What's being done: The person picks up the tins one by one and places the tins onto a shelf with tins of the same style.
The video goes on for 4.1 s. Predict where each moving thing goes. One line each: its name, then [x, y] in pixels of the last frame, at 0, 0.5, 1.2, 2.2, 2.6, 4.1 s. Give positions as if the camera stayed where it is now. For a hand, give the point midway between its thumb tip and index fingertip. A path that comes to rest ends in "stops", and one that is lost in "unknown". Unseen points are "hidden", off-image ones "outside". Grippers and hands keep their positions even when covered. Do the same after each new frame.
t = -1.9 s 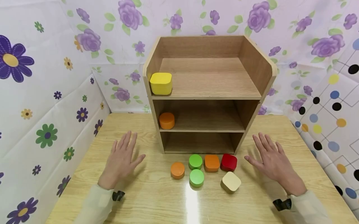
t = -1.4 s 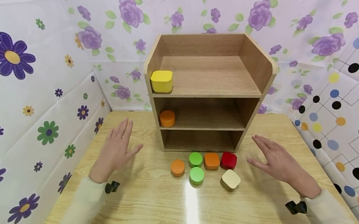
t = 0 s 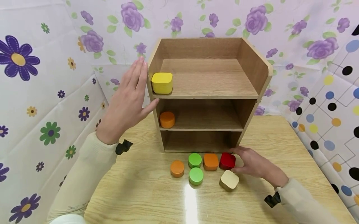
red square tin: [227, 162] [227, 162] [227, 161] [223, 157] [219, 155] [201, 109]
right hand: [226, 159] [224, 159] [222, 160] [218, 156] [214, 154] [196, 108]

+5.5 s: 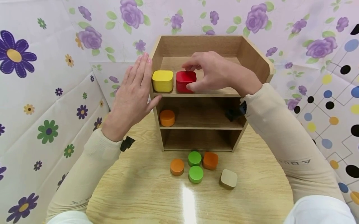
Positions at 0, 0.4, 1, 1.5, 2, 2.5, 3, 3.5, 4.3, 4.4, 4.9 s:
orange square tin: [210, 161] [210, 161] [210, 161] [210, 161] [210, 161] [210, 161] [210, 161] [211, 160] [214, 160] [215, 158] [217, 149]
right hand: [185, 78] [198, 71] [212, 113] [212, 136] [211, 149] [211, 156] [208, 158] [207, 160] [210, 159] [211, 157] [212, 147]

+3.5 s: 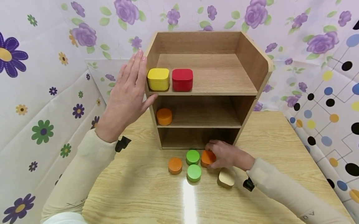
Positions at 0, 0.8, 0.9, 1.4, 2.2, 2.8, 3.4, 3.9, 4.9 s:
orange square tin: [208, 159] [211, 159] [212, 158] [214, 148] [218, 118] [216, 86] [211, 78] stops
right hand: [205, 158] [208, 158] [209, 156] [209, 147] [211, 118] [211, 86] [207, 78] [205, 78] [224, 85]

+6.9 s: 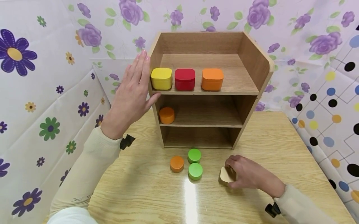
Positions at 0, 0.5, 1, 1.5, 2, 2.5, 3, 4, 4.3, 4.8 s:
gold square tin: [228, 176] [233, 174] [241, 143] [248, 103] [246, 79] [244, 78] [242, 80] stops
right hand: [225, 174] [233, 172] [237, 141] [244, 103] [245, 79] [241, 76] [239, 78] [236, 90] [224, 112] [206, 140]

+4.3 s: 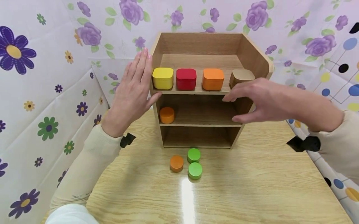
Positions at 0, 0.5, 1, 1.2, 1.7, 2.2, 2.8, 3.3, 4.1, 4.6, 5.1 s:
green round tin: [194, 156] [194, 156] [194, 156] [194, 156] [194, 156] [196, 155] [198, 154] [195, 148] [189, 129] [188, 119] [186, 115]
right hand: [225, 111] [207, 139] [197, 151] [196, 152] [193, 154] [192, 155] [195, 153] [193, 148] [187, 130] [186, 120] [185, 115]

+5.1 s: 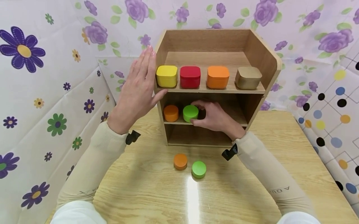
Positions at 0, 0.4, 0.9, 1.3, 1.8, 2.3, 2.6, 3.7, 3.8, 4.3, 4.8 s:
green round tin: [199, 170] [199, 170] [199, 170] [199, 170] [199, 170] [199, 170] [199, 170] [199, 171] [199, 170] [203, 160] [206, 148]
right hand: [189, 114] [188, 113] [197, 115] [203, 128] [200, 147] [197, 162] [197, 166] [196, 170] [196, 169] [200, 160] [203, 148]

